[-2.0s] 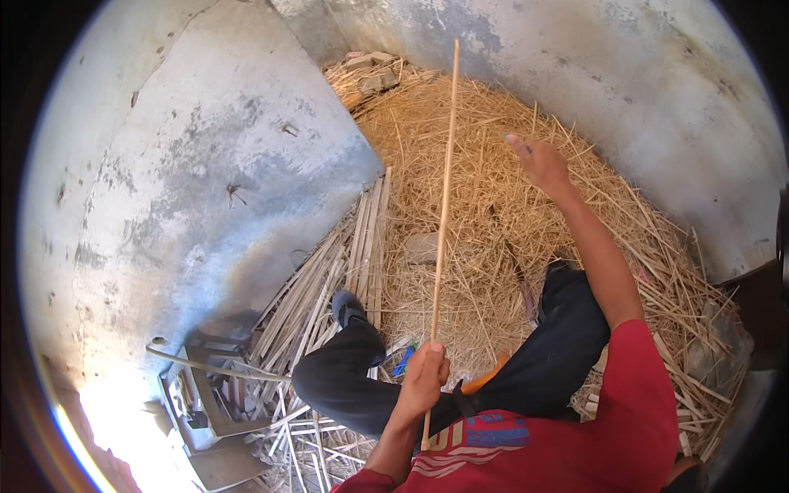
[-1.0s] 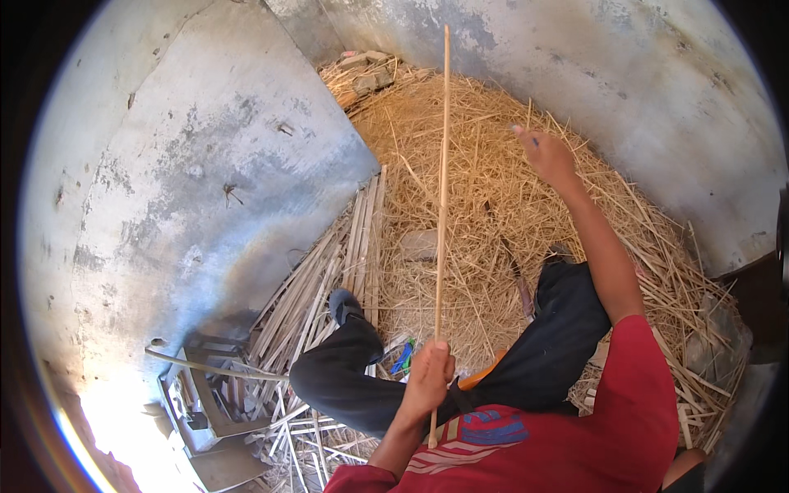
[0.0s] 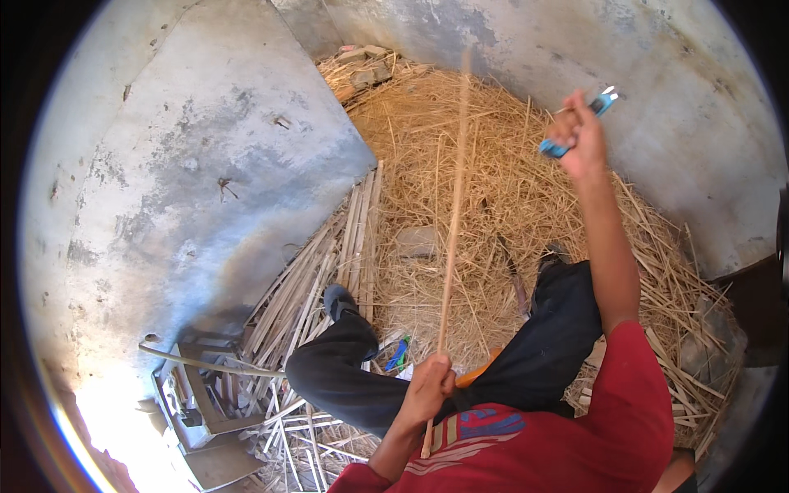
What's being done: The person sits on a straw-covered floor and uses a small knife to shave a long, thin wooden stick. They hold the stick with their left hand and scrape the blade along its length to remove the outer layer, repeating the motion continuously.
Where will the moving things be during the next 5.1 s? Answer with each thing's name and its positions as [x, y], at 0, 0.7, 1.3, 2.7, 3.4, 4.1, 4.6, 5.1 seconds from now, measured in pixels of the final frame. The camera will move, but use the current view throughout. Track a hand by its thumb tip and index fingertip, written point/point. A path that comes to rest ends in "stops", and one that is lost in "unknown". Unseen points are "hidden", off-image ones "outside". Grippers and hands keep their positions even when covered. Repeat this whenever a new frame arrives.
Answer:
long thin wooden stick: [452, 244] [417, 219] [434, 234] [424, 233] [429, 233] [457, 261] [387, 241] [393, 237]
blue utility knife: [579, 123] [446, 284] [459, 196] [448, 280] [449, 257] [507, 148] [483, 223] [477, 246]
left hand: [441, 352]/[444, 374] [421, 326]/[432, 332] [430, 335]/[430, 338] [431, 339]/[430, 342] [432, 343]/[427, 347] [435, 375]/[432, 377] [400, 344]/[410, 355] [404, 338]/[416, 350]
right hand: [566, 99]/[559, 116] [437, 304]/[465, 271] [432, 244]/[466, 227] [435, 286]/[467, 263] [433, 282]/[463, 258] [491, 150]/[518, 170] [473, 208]/[456, 220] [465, 240]/[451, 251]

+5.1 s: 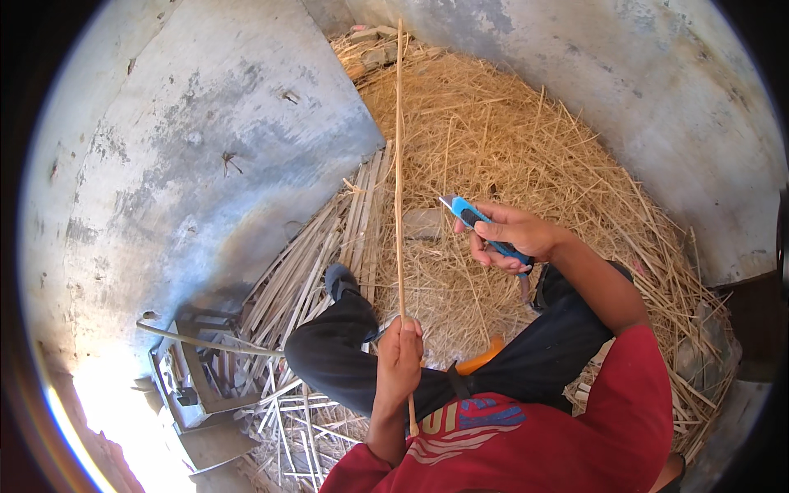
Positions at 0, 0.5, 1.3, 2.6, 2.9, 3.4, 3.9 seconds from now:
long thin wooden stick: [399, 218] [405, 220] [437, 213] [482, 233] [426, 219] [438, 205] [454, 220]
blue utility knife: [487, 230] [472, 249] [469, 229] hidden [495, 200] [467, 268] [477, 229]
left hand: [407, 323]/[419, 336] [412, 319]/[423, 333] [426, 331]/[427, 345] [406, 393]/[405, 403] [412, 330]/[424, 355] [437, 298]/[451, 307] [444, 305]/[455, 320]
right hand: [476, 223]/[460, 234] [463, 247]/[463, 263] [457, 245]/[477, 229] [555, 91]/[572, 119] [488, 205]/[496, 208] [453, 289]/[479, 262] [456, 256]/[493, 235]

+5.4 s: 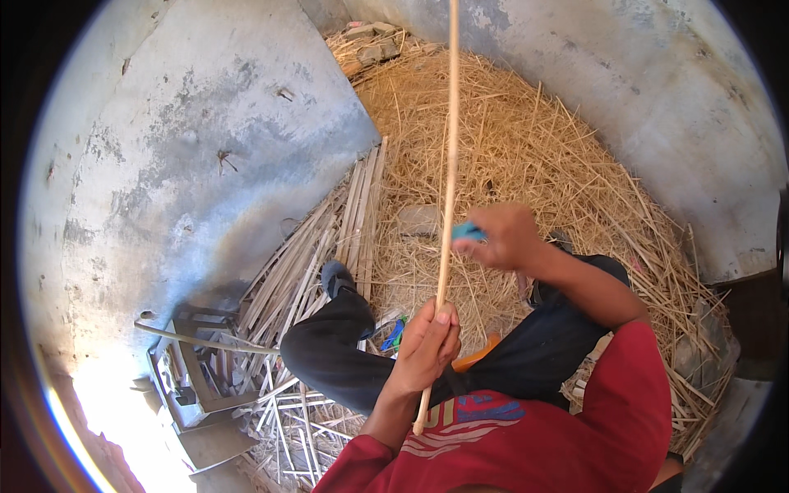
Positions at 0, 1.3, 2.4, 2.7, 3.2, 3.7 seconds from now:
long thin wooden stick: [450, 203] [463, 230] [454, 218] [474, 241] [424, 212] [434, 212]
blue utility knife: [472, 232] hidden [482, 179] [477, 206] [464, 260] [479, 247]
left hand: [442, 311]/[453, 323] [452, 344]/[458, 355] [452, 347]/[454, 358] [446, 366]/[450, 376] [432, 313]/[442, 323] [433, 307]/[447, 320]
right hand: [454, 257]/[473, 235] [537, 119]/[545, 135] [476, 174]/[500, 170] [544, 109]/[550, 132] [452, 278]/[478, 251] [457, 275]/[489, 247]

